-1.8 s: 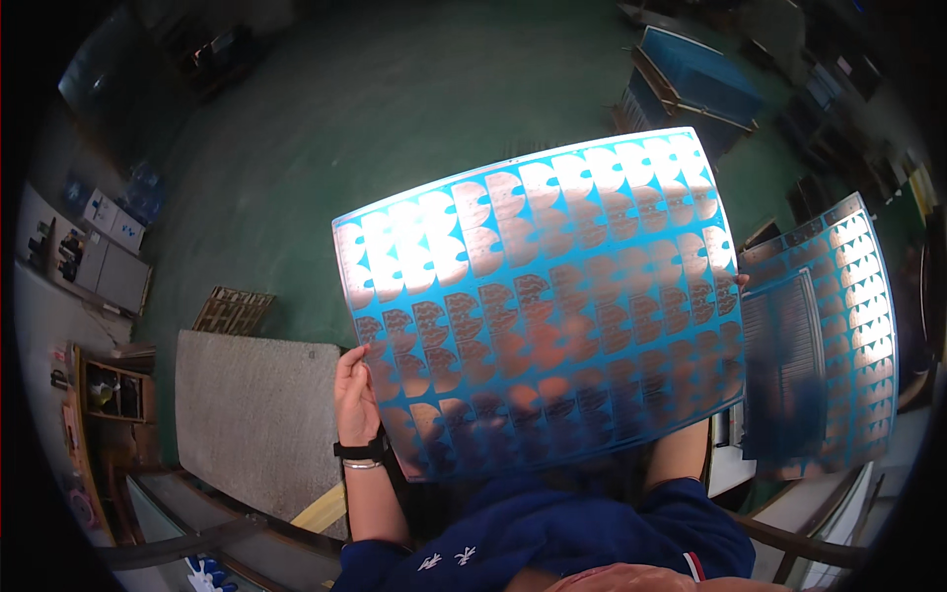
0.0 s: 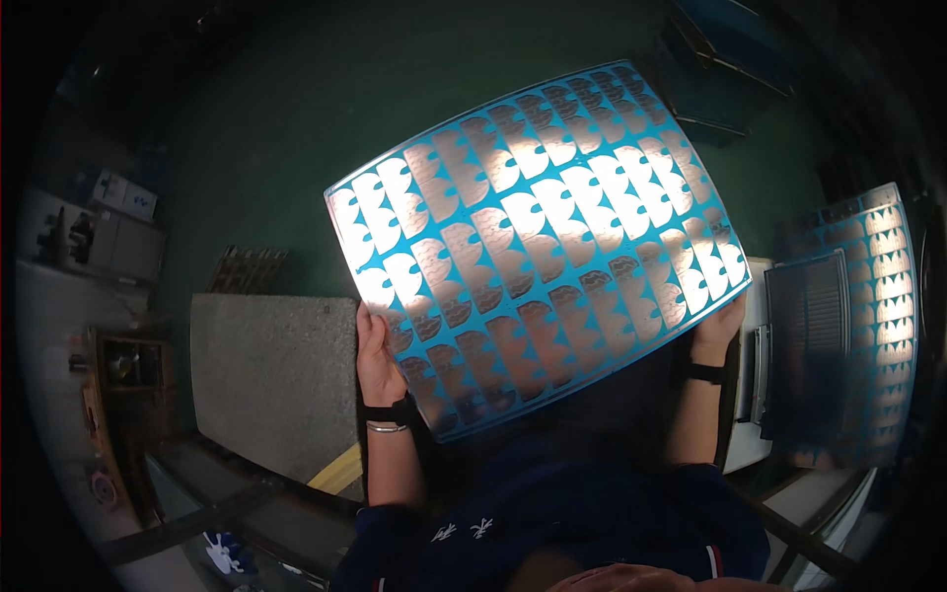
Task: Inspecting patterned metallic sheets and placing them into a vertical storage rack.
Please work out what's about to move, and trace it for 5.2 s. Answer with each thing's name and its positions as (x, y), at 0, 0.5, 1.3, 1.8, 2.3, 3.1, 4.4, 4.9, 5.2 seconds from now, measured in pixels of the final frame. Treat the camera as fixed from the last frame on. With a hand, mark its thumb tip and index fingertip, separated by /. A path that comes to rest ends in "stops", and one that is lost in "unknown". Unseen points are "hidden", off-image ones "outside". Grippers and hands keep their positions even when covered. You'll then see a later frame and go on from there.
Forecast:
blue patterned metallic sheet: (536, 244) (556, 221) (544, 131) (508, 156) (529, 170) hidden hidden hidden hidden
blue patterned metallic sheet: (675, 232) (675, 232) (675, 232) (675, 232) (675, 232) (675, 232) (779, 139) (541, 168) (540, 218)
left hand: (375, 316)/(376, 293) (403, 315)/(403, 286) (471, 301)/(477, 288) (456, 322)/(463, 312) (454, 325)/(462, 315) (446, 324)/(453, 317) (479, 302)/(485, 288) (435, 314)/(423, 276) (380, 314)/(380, 287)
right hand: (740, 276)/(725, 254) (748, 296)/(729, 275) (635, 211)/(633, 185) (541, 190)/(547, 172) (559, 166)/(567, 140) (656, 242)/(657, 228) (774, 293)/(775, 271) (675, 274)/(658, 253) (763, 259)/(755, 236)

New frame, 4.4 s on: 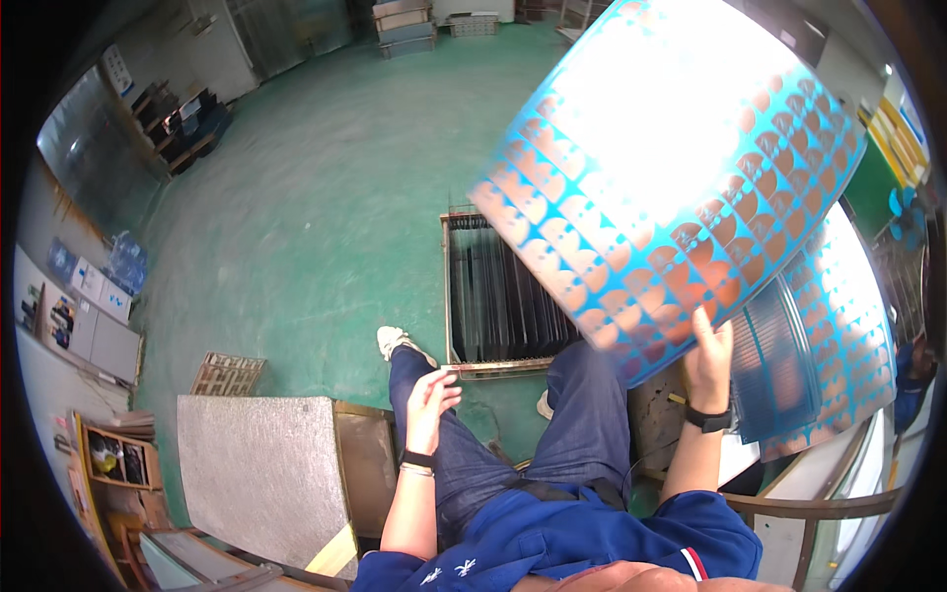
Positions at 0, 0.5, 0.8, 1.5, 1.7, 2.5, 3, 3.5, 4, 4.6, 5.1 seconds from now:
blue patterned metallic sheet: (673, 178) (468, 262) (477, 304) (485, 325) (487, 326) (482, 322) (489, 338) (523, 387) (523, 345) (494, 332) (471, 317)
left hand: (441, 384)/(445, 372) (400, 393)/(387, 365) (355, 401)/(352, 378) (356, 394)/(356, 373) (357, 394)/(356, 373) (350, 403)/(350, 381) (338, 407)/(339, 391) (357, 396)/(344, 382) (361, 400)/(366, 379) (341, 404)/(342, 385) (336, 417)/(332, 396)
right hand: (699, 312)/(697, 293) (603, 325)/(587, 311) (692, 287)/(680, 269) unknown

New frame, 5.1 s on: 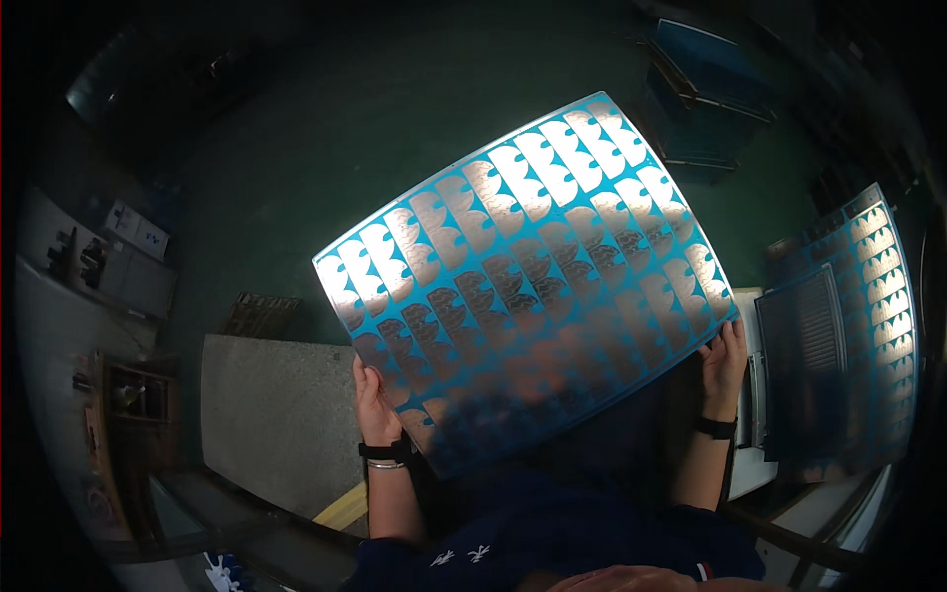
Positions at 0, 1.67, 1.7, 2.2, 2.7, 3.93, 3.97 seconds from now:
blue patterned metallic sheet: (525, 281) (523, 284) (523, 284) (522, 283) (544, 219) (506, 223) (504, 224)
left hand: (366, 371)/(365, 348) (376, 371)/(370, 346) (375, 372)/(369, 346) (375, 371)/(369, 346) (446, 339)/(442, 319) (476, 381)/(483, 373) (476, 381)/(483, 373)
right hand: (729, 323)/(726, 304) (727, 321)/(723, 309) (726, 321)/(724, 308) (728, 318)/(726, 305) (613, 340)/(620, 310) (530, 217)/(535, 182) (528, 216)/(533, 181)

